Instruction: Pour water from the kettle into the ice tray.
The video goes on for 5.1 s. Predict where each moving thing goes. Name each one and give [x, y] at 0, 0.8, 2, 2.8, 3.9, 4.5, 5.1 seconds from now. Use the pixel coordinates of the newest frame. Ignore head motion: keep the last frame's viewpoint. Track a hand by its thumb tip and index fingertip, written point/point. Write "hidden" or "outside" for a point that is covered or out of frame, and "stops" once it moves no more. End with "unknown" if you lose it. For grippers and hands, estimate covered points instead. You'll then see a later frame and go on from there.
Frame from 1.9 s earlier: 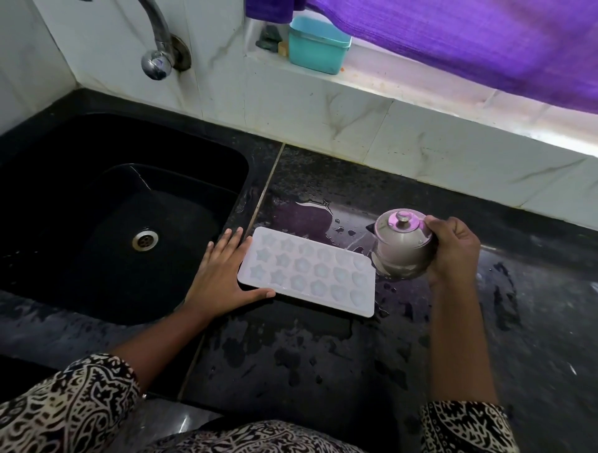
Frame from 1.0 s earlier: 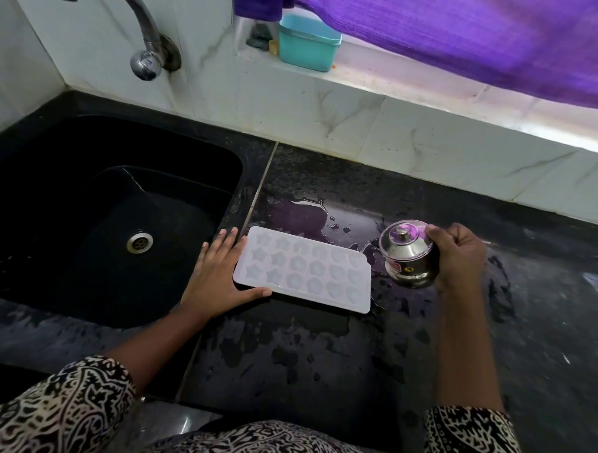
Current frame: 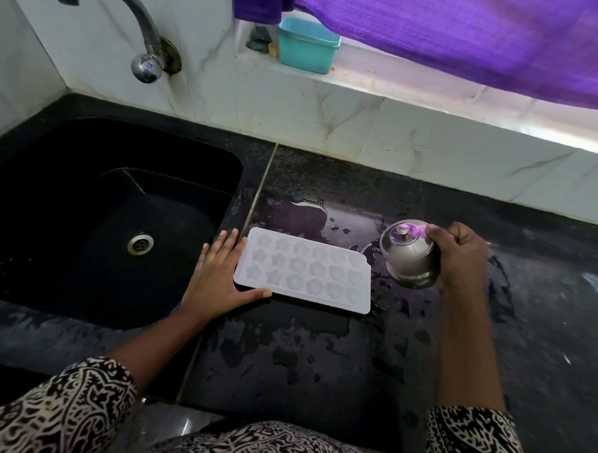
small steel kettle: [409, 253] [408, 250] [323, 231] [302, 224] [311, 222] [327, 235] [327, 232]
right hand: [430, 227]/[443, 240] [431, 224]/[447, 237] [340, 204]/[351, 217] [319, 194]/[333, 208] [335, 194]/[344, 208] [347, 206]/[362, 222] [345, 202]/[359, 217]

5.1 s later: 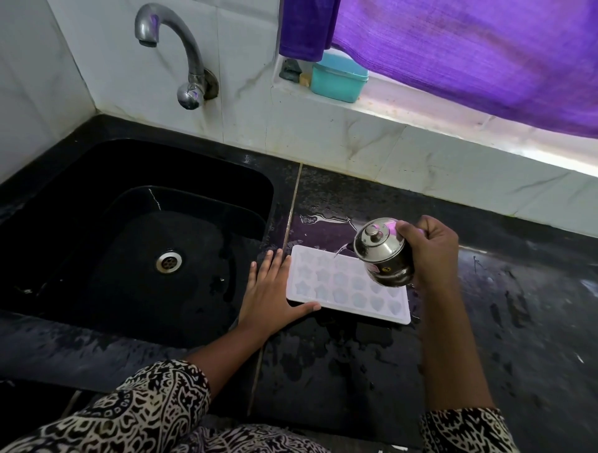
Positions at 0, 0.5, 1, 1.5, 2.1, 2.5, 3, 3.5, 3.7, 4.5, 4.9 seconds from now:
small steel kettle: [384, 251] [387, 249] [388, 252] [400, 252] [406, 266] [408, 266] [411, 266] [409, 266] [409, 266] [417, 261] [423, 272]
right hand: [400, 224]/[417, 238] [402, 222]/[418, 235] [405, 223]/[423, 238] [423, 228]/[437, 242] [425, 238]/[442, 253] [427, 239]/[445, 255] [429, 238]/[449, 253] [425, 238]/[447, 254] [426, 236]/[447, 252] [440, 237]/[461, 255] [443, 247]/[462, 262]

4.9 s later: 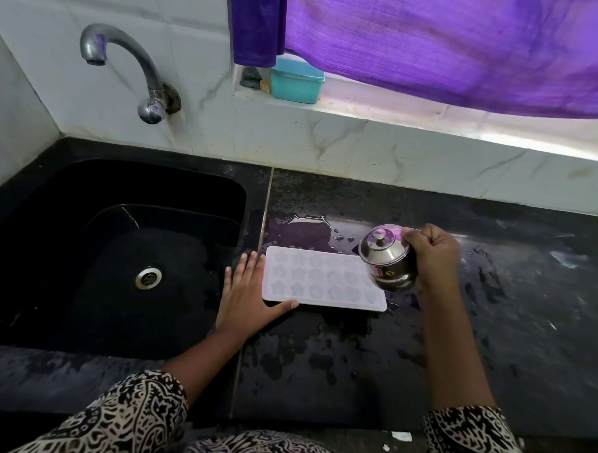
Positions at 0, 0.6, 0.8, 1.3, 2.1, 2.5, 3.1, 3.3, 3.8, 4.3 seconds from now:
small steel kettle: [388, 257] [387, 257] [387, 258] [389, 258] [390, 256] [393, 253] [404, 256] [407, 261] [409, 259] [411, 258]
right hand: [404, 231]/[421, 243] [395, 230]/[415, 242] [398, 231]/[416, 241] [399, 230]/[418, 241] [401, 226]/[420, 238] [403, 223]/[426, 236] [419, 228]/[435, 241] [418, 233]/[439, 246] [420, 231]/[440, 243] [421, 228]/[442, 242]

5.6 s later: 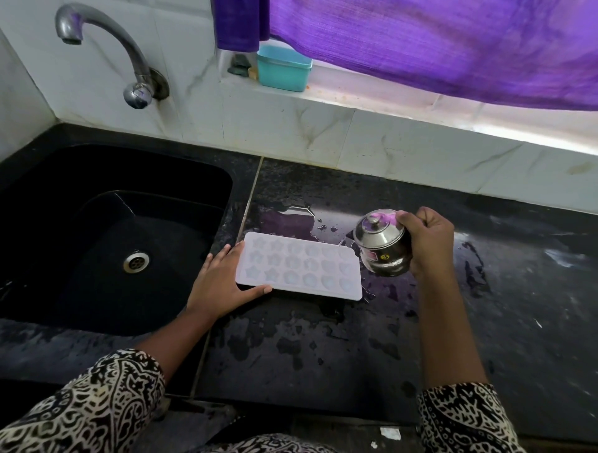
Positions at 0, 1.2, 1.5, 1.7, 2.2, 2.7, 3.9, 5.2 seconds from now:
small steel kettle: [382, 242] [398, 250] [400, 249] [400, 249] [401, 251] [400, 253] [312, 240] [291, 243]
right hand: [398, 213]/[418, 227] [409, 222]/[428, 235] [412, 220]/[431, 233] [413, 220]/[431, 233] [416, 223]/[434, 236] [415, 223]/[431, 236] [325, 210]/[343, 221] [297, 213]/[311, 222]

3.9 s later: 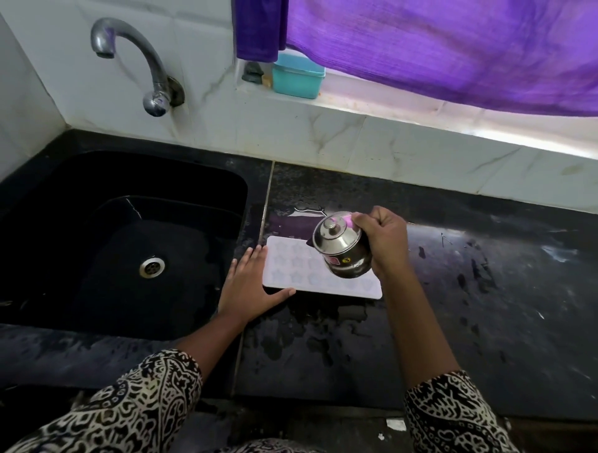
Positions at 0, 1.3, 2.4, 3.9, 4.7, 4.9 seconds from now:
small steel kettle: [342, 244] [322, 247] [337, 245] [347, 249] [354, 247] [365, 253]
right hand: [353, 216]/[373, 226] [327, 219]/[342, 227] [350, 217]/[368, 228] [354, 219]/[372, 229] [368, 220]/[388, 232] [382, 227]/[399, 239]

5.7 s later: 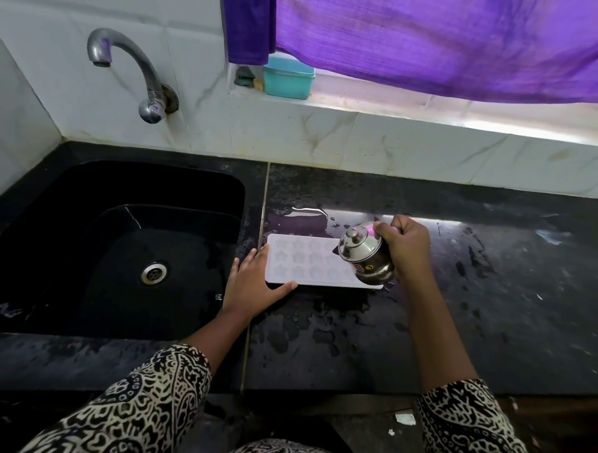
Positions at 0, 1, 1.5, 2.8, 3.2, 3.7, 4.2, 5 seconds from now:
small steel kettle: [367, 253] [366, 249] [362, 246] [364, 245] [363, 245] [368, 245] [380, 252] [372, 252]
right hand: [377, 224]/[394, 234] [373, 221]/[392, 231] [367, 219]/[384, 228] [370, 217]/[388, 225] [370, 217]/[390, 227] [380, 219]/[400, 228] [390, 222]/[409, 234] [382, 224]/[399, 234]

